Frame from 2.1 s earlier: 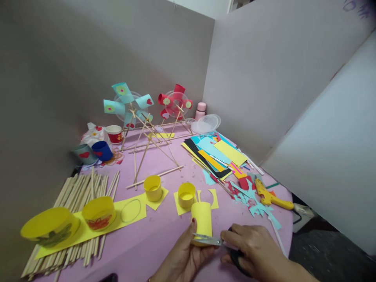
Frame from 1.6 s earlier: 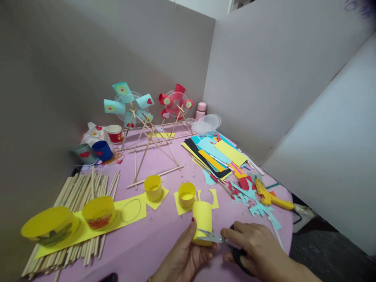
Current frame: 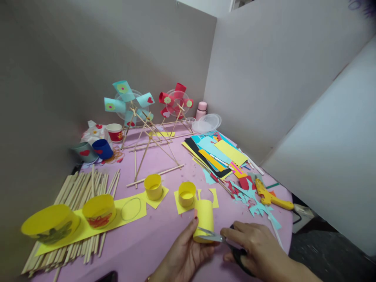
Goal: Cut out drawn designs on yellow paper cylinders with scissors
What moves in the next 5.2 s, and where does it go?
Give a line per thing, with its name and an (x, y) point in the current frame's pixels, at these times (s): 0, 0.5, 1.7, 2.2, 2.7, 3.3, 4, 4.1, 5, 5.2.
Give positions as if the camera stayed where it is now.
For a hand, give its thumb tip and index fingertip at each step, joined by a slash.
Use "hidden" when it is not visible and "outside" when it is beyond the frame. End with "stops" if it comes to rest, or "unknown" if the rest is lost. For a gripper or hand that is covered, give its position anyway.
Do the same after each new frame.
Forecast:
yellow paper cylinder with pink drawing: (204, 219) (205, 219) hidden (200, 225) (206, 229) (217, 225) (211, 240) (209, 243) (203, 240) (203, 240)
black-handled scissors: (226, 241) (226, 241) (231, 226) (229, 225) (230, 220) (238, 218) (234, 224) (228, 229) (222, 234) (222, 234)
right hand: (227, 258)/(221, 239) (227, 254)/(221, 238) (221, 229)/(217, 227) (219, 230)/(213, 225) (222, 221)/(212, 216) (237, 222)/(221, 209) (235, 260)/(213, 218) (224, 270)/(209, 223) (225, 254)/(217, 233) (228, 253)/(217, 234)

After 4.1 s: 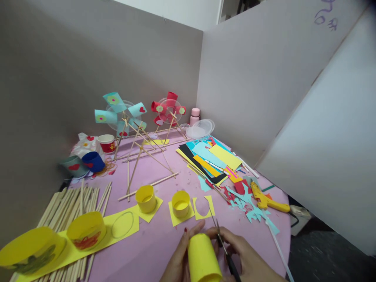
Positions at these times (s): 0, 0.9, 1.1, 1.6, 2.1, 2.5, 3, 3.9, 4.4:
left hand: (189, 226)/(206, 222) (189, 230)/(210, 242) (188, 227)/(211, 244) (193, 230)/(210, 244) (198, 232)/(211, 242) (194, 233)/(211, 246) (197, 232)/(209, 243) (199, 232)/(208, 245) (200, 231)/(209, 243)
right hand: outside/(203, 236) (222, 270)/(214, 246) (226, 268)/(213, 247) (222, 273)/(213, 248) (219, 262)/(218, 257) (224, 274)/(215, 250) (222, 276)/(221, 257) (226, 278)/(230, 264) (226, 276)/(225, 257)

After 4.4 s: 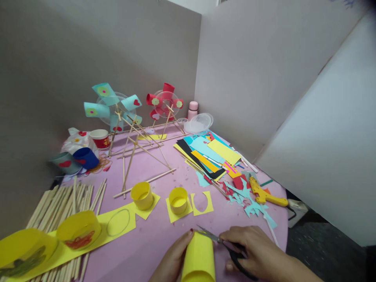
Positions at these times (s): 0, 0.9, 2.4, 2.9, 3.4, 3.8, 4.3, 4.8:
yellow paper cylinder with pink drawing: (199, 259) (198, 262) (201, 266) (202, 266) (201, 265) (201, 266) (201, 265) (193, 260)
black-handled scissors: (224, 244) (225, 247) (225, 251) (226, 251) (227, 252) (226, 252) (230, 241) (224, 247)
left hand: (198, 229)/(208, 240) (200, 231)/(208, 243) (201, 234)/(206, 246) (202, 237)/(208, 248) (204, 236)/(207, 247) (203, 235)/(204, 247) (202, 235)/(206, 246) (198, 229)/(205, 238)
right hand: (225, 272)/(223, 253) (226, 280)/(228, 259) outside/(221, 257) (230, 277)/(226, 263) outside/(236, 273) (228, 280)/(228, 267) (230, 261)/(219, 244) (229, 273)/(219, 254)

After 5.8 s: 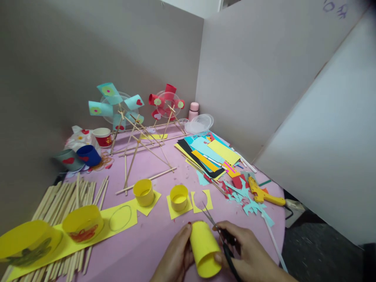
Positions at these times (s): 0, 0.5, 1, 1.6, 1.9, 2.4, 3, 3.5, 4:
yellow paper cylinder with pink drawing: (205, 249) (209, 236) (198, 244) (195, 244) (192, 243) (197, 249) (196, 248) (191, 245) (203, 249)
black-handled scissors: (222, 237) (230, 226) (225, 238) (226, 232) (226, 236) (224, 226) (226, 221) (228, 221) (226, 218)
left hand: (194, 223)/(204, 224) (195, 229)/(200, 212) (189, 221)/(201, 222) (192, 220)/(205, 226) (190, 220)/(201, 223) (193, 225)/(210, 226) (190, 223)/(203, 216) (187, 219)/(201, 215) (198, 223)/(205, 229)
right hand: (217, 262)/(211, 236) (215, 236)/(219, 228) (217, 257)/(215, 243) (219, 244)/(214, 234) (220, 244)/(215, 242) (238, 238)/(219, 215) (241, 233)/(223, 213) (246, 227)/(226, 212) (232, 232)/(221, 214)

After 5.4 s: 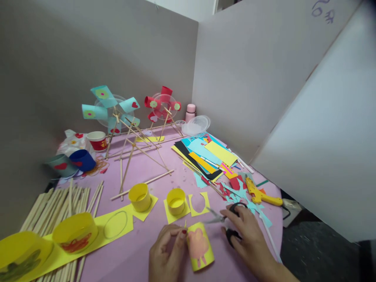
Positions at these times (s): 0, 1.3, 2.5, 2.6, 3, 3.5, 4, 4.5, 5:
yellow paper cylinder with pink drawing: (200, 247) (194, 252) (187, 252) (187, 252) (187, 252) (187, 252) (182, 249) stops
black-handled scissors: (226, 221) (219, 238) (211, 237) (210, 237) (211, 237) (211, 237) (211, 238) stops
left hand: (188, 230)/(187, 238) (191, 225)/(198, 222) (186, 224)/(197, 229) (186, 224)/(197, 229) (186, 225)/(196, 229) (187, 225)/(196, 228) (183, 224)/(192, 226) (186, 224)/(195, 227) (184, 229)/(192, 224)
right hand: (232, 228)/(220, 215) (212, 252)/(207, 237) (219, 255)/(205, 235) (217, 254)/(205, 235) (214, 254)/(209, 244) (214, 256)/(208, 243) (212, 256)/(205, 238) (212, 255)/(204, 241) (209, 257)/(207, 246)

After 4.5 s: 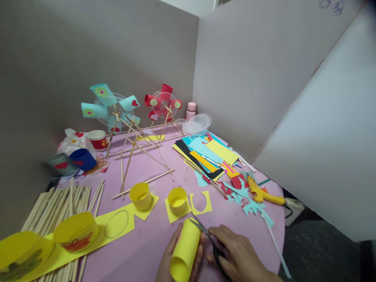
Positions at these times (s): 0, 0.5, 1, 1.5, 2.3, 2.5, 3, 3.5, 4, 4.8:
yellow paper cylinder with pink drawing: (185, 251) (185, 251) (185, 250) (187, 251) (189, 257) (189, 257) (187, 257) (188, 259) (189, 258) (192, 258)
black-handled scissors: (211, 239) (212, 239) (213, 239) (213, 238) (217, 245) (219, 247) (213, 243) (212, 244) (212, 244) (215, 242)
left hand: (187, 224)/(197, 226) (186, 229)/(194, 223) (186, 225)/(194, 226) (187, 226)/(196, 229) (191, 227)/(196, 237) (192, 227)/(196, 237) (190, 225)/(195, 233) (191, 228)/(201, 238) (192, 229)/(203, 240) (195, 228)/(199, 232)
right hand: (215, 255)/(206, 240) (211, 257)/(209, 245) (212, 257)/(213, 253) (217, 258)/(207, 247) (223, 269)/(209, 254) (224, 275)/(207, 256) (219, 267)/(205, 246) (214, 272)/(207, 254) (212, 273)/(214, 265) (220, 267)/(207, 242)

